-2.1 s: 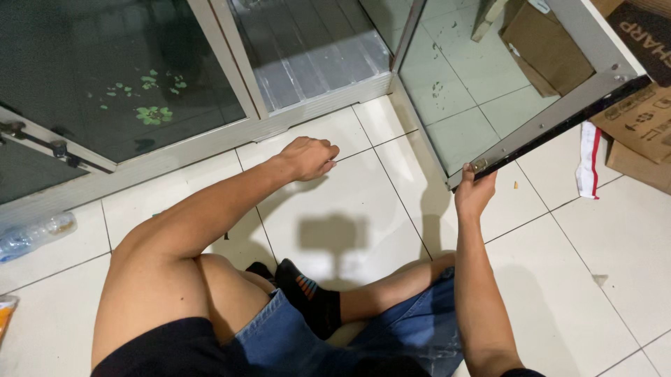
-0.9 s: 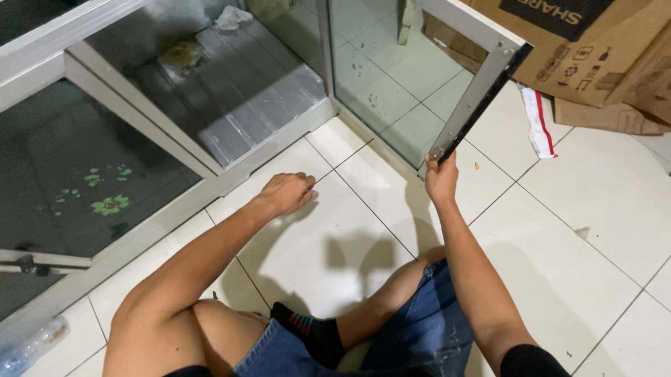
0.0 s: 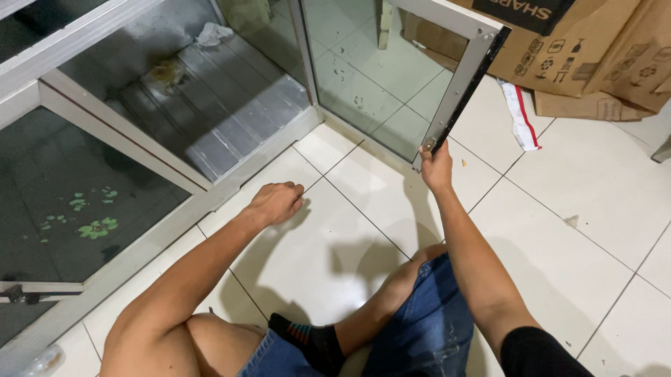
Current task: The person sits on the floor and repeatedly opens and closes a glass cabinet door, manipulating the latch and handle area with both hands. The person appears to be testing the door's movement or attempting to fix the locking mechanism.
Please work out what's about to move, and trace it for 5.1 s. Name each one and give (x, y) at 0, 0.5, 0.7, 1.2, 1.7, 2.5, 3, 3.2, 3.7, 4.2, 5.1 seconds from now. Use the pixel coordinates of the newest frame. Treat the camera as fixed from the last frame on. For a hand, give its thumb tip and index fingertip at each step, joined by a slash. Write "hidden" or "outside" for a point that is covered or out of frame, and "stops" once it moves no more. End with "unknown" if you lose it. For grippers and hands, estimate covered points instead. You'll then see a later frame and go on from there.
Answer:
aluminium-framed glass cabinet door: (388, 68) (388, 66) (389, 66) (387, 66) (392, 69) (407, 76) (400, 65) (402, 58) (386, 70) (371, 68) (356, 64)
left hand: (299, 202)/(294, 199) (300, 201)/(297, 197) (300, 202)/(296, 199) (302, 205)/(297, 203) (301, 207)/(297, 204) (304, 227)/(297, 219) (323, 212)/(319, 207) (351, 208)/(345, 205) (386, 211)/(383, 203) (380, 216)/(377, 207) (371, 215)/(367, 208)
right hand: (421, 148)/(431, 141) (422, 149)/(432, 142) (423, 148)/(433, 142) (422, 147)/(431, 140) (426, 147)/(436, 140) (432, 148)/(440, 145) (433, 146)/(442, 142) (440, 147)/(450, 144) (433, 160)/(442, 155) (442, 155)/(450, 149) (440, 157)/(447, 150)

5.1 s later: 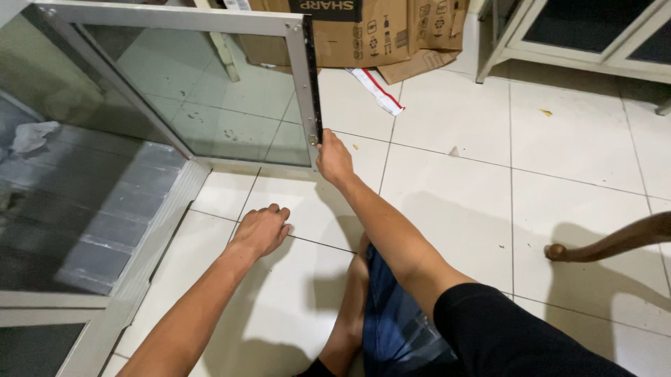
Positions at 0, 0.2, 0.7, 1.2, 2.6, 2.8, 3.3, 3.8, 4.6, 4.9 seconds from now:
aluminium-framed glass cabinet door: (204, 94) (211, 91) (226, 85) (237, 91) (232, 103) (224, 109) (202, 123) (175, 131) (145, 145) (127, 135)
left hand: (286, 227)/(281, 222) (286, 227)/(281, 222) (280, 230)/(275, 224) (273, 230)/(269, 224) (266, 217)/(262, 209) (263, 221)/(258, 211) (240, 235)/(234, 226) (225, 248)/(218, 237) (184, 265)/(178, 258) (135, 258)/(129, 253)
right hand: (322, 148)/(325, 140) (324, 147)/(326, 139) (322, 133)/(326, 122) (324, 130)/(328, 123) (291, 173)/(298, 161) (281, 185)/(288, 171) (256, 208)/(261, 200) (234, 230)/(239, 214) (196, 213)/(199, 218) (160, 219)/(168, 222)

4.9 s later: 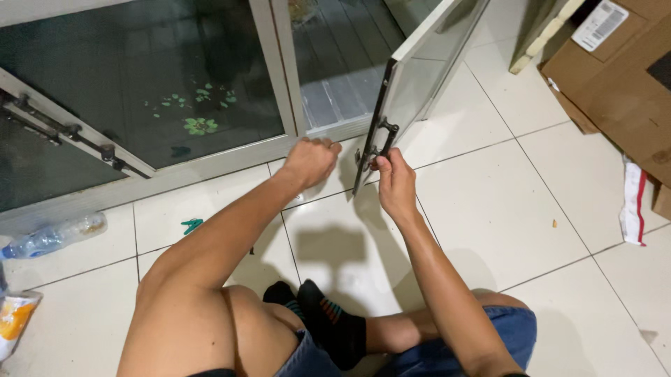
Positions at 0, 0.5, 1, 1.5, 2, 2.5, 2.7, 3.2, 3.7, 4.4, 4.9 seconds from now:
aluminium-framed glass cabinet door: (419, 73) (415, 57) (415, 45) (428, 31) (432, 21) (420, 32) (426, 30) (421, 35) (408, 53) stops
left hand: (332, 160)/(331, 152) (309, 131)/(310, 120) (313, 127)/(312, 111) (302, 124)/(301, 114) (306, 121)/(307, 116) (313, 128)/(314, 122) (315, 133)/(316, 127) (303, 145)/(301, 135) (238, 201)/(232, 193) (209, 222)/(197, 214) (192, 255)/(181, 250)
right hand: (381, 154)/(380, 159) (344, 127)/(343, 133) (339, 121)/(338, 128) (339, 91)/(343, 100) (332, 74)/(338, 83) (322, 83)/(330, 92) (325, 90)/(336, 98) (325, 109)/(335, 115) (317, 124)/(330, 127) (294, 135)/(307, 138) (274, 161)/(290, 163)

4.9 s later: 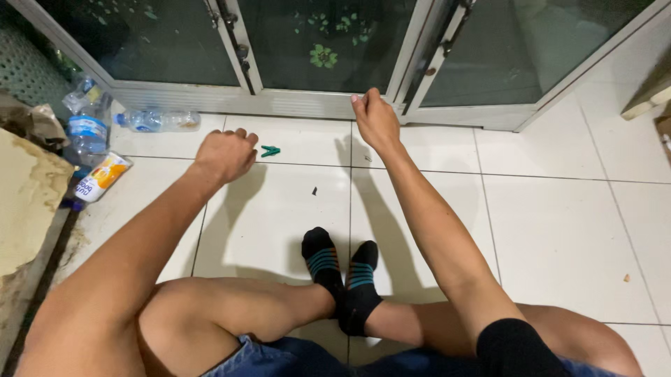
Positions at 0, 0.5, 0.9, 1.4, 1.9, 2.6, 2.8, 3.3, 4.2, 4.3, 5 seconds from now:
glass cabinet door with green flower sticker: (325, 44) (325, 44) (325, 44) (325, 44) (325, 44) (335, 10) (335, 17) (349, 47) (368, 86) (377, 84) (404, 89)
left hand: (252, 154)/(245, 146) (255, 158)/(249, 153) (245, 164)/(239, 162) (253, 174)/(248, 172) (256, 178)/(252, 177) (253, 186)/(250, 181) (246, 193)/(244, 185) (280, 199)/(276, 187) (306, 226)/(312, 210) (310, 230)/(319, 210) (353, 234)/(359, 200)
right hand: (355, 95)/(367, 105) (289, 95)/(295, 98) (256, 55)/(260, 53) (248, 51)/(254, 59) (242, 41)/(252, 65) (249, 92)/(257, 107) (260, 117)/(269, 130) (292, 166)/(303, 173) (338, 213)/(352, 211) (343, 216)/(356, 214) (393, 220)/(401, 214)

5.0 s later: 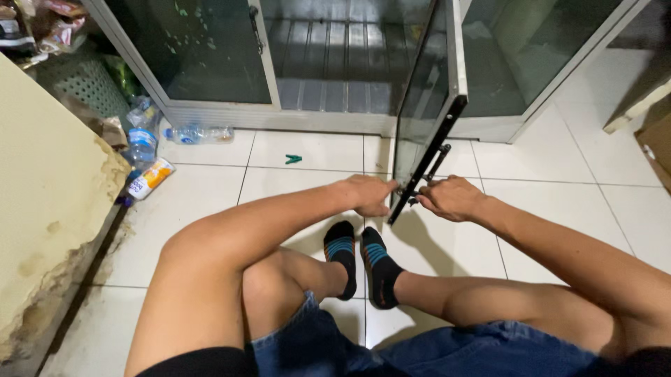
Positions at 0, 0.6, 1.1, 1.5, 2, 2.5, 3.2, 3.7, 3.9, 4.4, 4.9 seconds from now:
glass cabinet door with green flower sticker: (428, 94) (481, 107) stops
glass cabinet door with worn sticker specks: (194, 52) (194, 52) (194, 52) (194, 52) (194, 52) (194, 52) (194, 52) (194, 52) (194, 52) (192, 34) (201, 33)
left hand: (386, 214)/(390, 186) (378, 205)/(381, 186) (372, 203)/(372, 185) (372, 195)/(371, 179) (352, 182)/(352, 172) (336, 182)/(335, 178) (301, 199)/(298, 192) (288, 185)/(290, 186) (286, 144)/(288, 144) (273, 60)/(263, 56) (273, 42)/(260, 46)
right hand: (421, 202)/(427, 201) (471, 226)/(478, 221) (445, 236)/(458, 216) (424, 223)/(429, 196) (361, 211)/(359, 192) (353, 206)/(348, 187) (374, 223)/(366, 207) (347, 171)/(345, 155) (322, 148)/(322, 135) (313, 165)/(314, 155) (307, 138)/(313, 133)

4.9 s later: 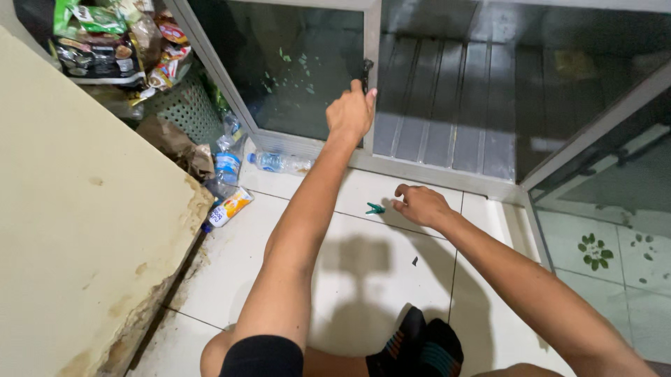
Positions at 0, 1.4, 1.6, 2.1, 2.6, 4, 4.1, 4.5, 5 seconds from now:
glass cabinet door with worn sticker specks: (294, 71) (247, 108) (240, 112) (209, 131) (183, 142) (94, 166) (83, 174) (118, 157) (126, 156)
left hand: (372, 91)/(356, 92) (323, 166)/(315, 171) (310, 173)/(304, 177) (284, 189)/(279, 194) (259, 200)/(255, 202) (123, 251)/(128, 251) (145, 247)/(147, 247) (159, 231)/(151, 223) (149, 232)/(141, 226)
right hand: (393, 203)/(398, 194) (322, 219)/(331, 213) (317, 223)/(325, 221) (304, 239)/(305, 223) (301, 244)/(308, 231) (317, 248)/(323, 238) (318, 249)/(322, 238) (325, 253)/(331, 242) (327, 253)/(332, 242)

